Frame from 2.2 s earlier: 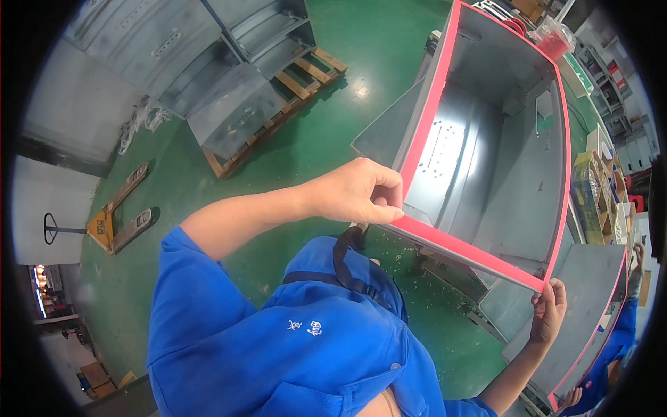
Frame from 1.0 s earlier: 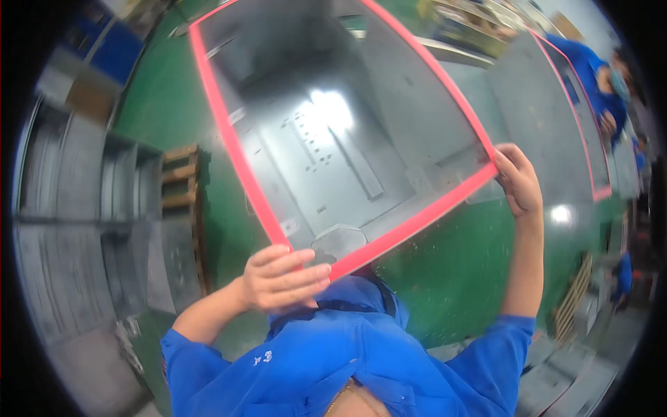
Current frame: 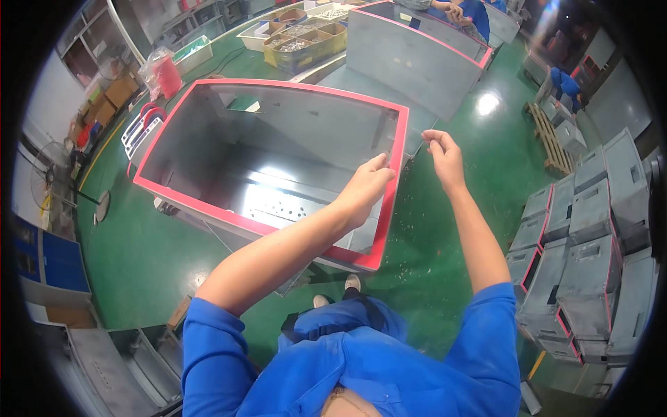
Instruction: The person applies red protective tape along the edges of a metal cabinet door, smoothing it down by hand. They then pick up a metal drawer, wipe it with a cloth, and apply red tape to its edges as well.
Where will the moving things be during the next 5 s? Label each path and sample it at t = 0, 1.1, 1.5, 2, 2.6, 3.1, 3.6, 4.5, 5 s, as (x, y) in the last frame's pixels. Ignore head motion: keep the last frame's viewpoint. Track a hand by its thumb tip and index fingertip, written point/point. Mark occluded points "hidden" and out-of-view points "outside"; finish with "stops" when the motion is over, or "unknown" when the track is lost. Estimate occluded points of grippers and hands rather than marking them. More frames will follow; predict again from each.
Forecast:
metal cabinet with red-taped rim: (287, 172) (290, 163) (301, 153) (316, 152) stops
left hand: (391, 170)/(383, 157) (374, 273)/(389, 241) (362, 286)/(365, 274) (356, 273)/(333, 262) (351, 281)/(314, 274) (350, 281)/(314, 273) (348, 284)/(312, 274) stops
right hand: (432, 141)/(426, 133) (428, 147)/(422, 134) (408, 120)/(399, 117) (407, 115)/(399, 109) (407, 110)/(403, 106) (403, 111)/(403, 109) (399, 108)/(399, 106) (399, 112)/(399, 113) (400, 113)/(397, 113)

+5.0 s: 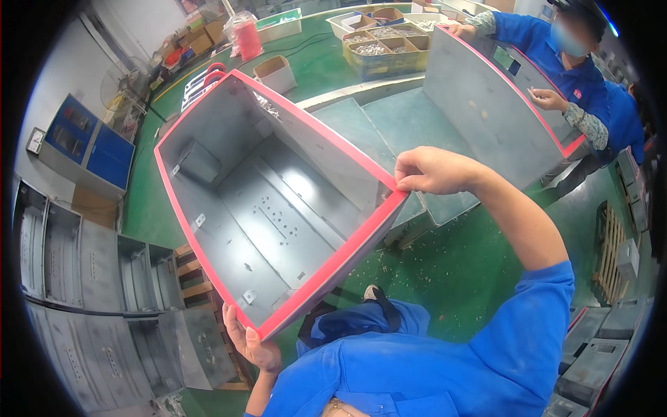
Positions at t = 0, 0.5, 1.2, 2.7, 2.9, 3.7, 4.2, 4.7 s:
metal cabinet with red-taped rim: (271, 203) (271, 203) (269, 205) (187, 249) (230, 211) (241, 211) (220, 228) (242, 205)
left hand: (248, 331)/(232, 305) (251, 331)/(233, 305) (252, 330)/(235, 304) (256, 326)/(258, 295) (329, 251)/(341, 222) (356, 259)/(377, 239) (261, 309)/(267, 283) (274, 340)/(285, 337)
right hand: (402, 188)/(404, 186) (404, 188)/(408, 185) (407, 180)/(407, 181) (369, 312)/(358, 284) (378, 307)/(374, 279) (388, 247)/(375, 214) (315, 316)/(302, 294) (428, 215)/(415, 178)

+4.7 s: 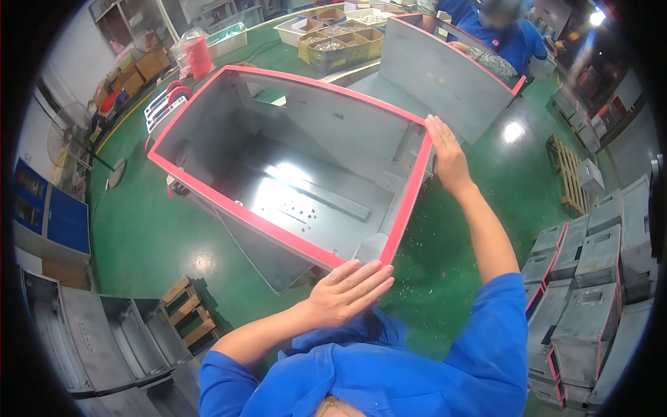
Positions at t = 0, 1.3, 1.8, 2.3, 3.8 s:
metal cabinet with red-taped rim: (297, 167) (296, 165) (286, 176) (301, 191) (446, 130)
left hand: (371, 294)/(388, 277) (155, 154)/(154, 136) (153, 157)/(166, 141) (163, 148)/(174, 126) (160, 217)/(170, 217)
right hand: (443, 146)/(431, 118) (407, 141)/(446, 136) (385, 205)/(429, 186) (435, 282)/(439, 272) (186, 223)/(187, 216)

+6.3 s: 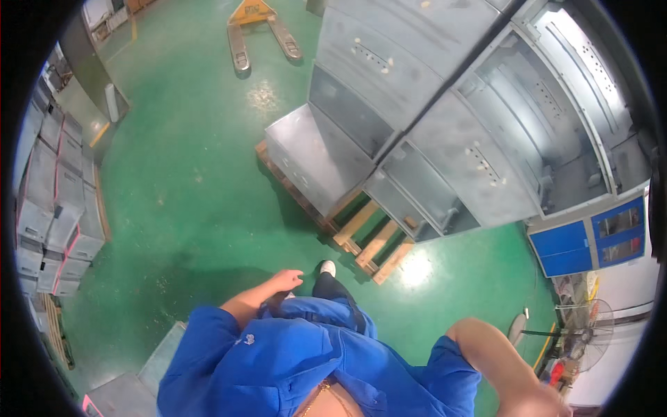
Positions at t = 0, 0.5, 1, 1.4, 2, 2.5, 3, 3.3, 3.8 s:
bare gray metal cabinet: (318, 158) (318, 158) (318, 158) (320, 163) (314, 176) (312, 192) (307, 207) (296, 236) (288, 370)
left hand: (303, 281)/(304, 272) (284, 198)/(284, 192) (291, 129)/(287, 121) (296, 121)/(288, 127) (277, 139)/(272, 146) (278, 136)/(278, 145) (307, 111)/(311, 122) (343, 144)/(343, 158) (376, 284)/(369, 297)

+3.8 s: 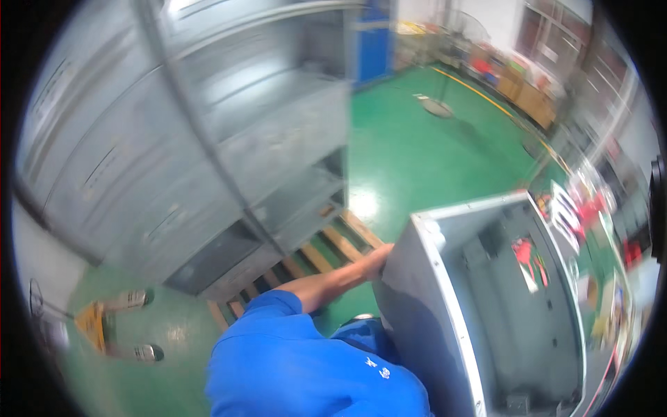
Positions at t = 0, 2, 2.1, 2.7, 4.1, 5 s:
bare gray metal cabinet: (485, 313) (551, 379) (553, 378) (558, 349) (558, 349) (550, 377)
crumpled white cloth: (563, 291) (563, 291) (563, 291) (563, 291) (596, 278) (591, 376)
left hand: (401, 247)/(411, 252) (539, 297)/(537, 305) (541, 300)/(537, 309) (535, 280)/(533, 288) (595, 273)/(607, 272) (577, 316)/(585, 327)
right hand: outside/(490, 415) outside outside (494, 310)/(494, 311) (587, 288)/(588, 287) (583, 385)/(590, 384)

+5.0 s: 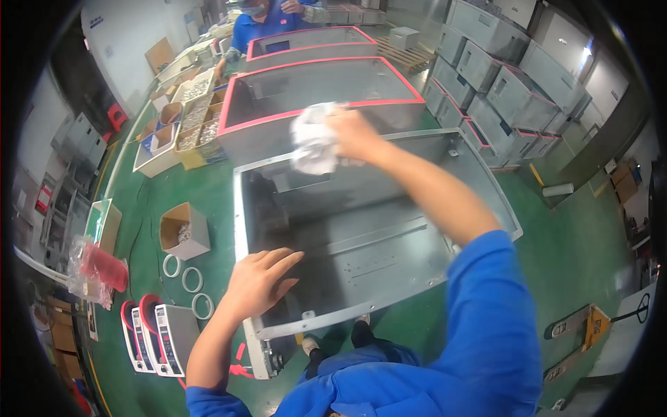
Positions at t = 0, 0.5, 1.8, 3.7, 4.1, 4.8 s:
bare gray metal cabinet: (365, 229) (377, 237) (367, 214) stops
crumpled white cloth: (318, 138) (482, 154) (127, 193) (210, 270) stops
long red tape strip: hidden hidden hidden outside (294, 415) (411, 387)
left hand: (292, 283)/(299, 255) (284, 277)/(293, 251) (243, 385)/(243, 376) outside (294, 413)/(296, 408) (392, 399)/(393, 383)
right hand: (334, 141)/(327, 129) (491, 164)/(487, 144) (148, 203)/(122, 191) (310, 352)/(305, 346) (370, 330)/(379, 310) (443, 377)/(443, 374)

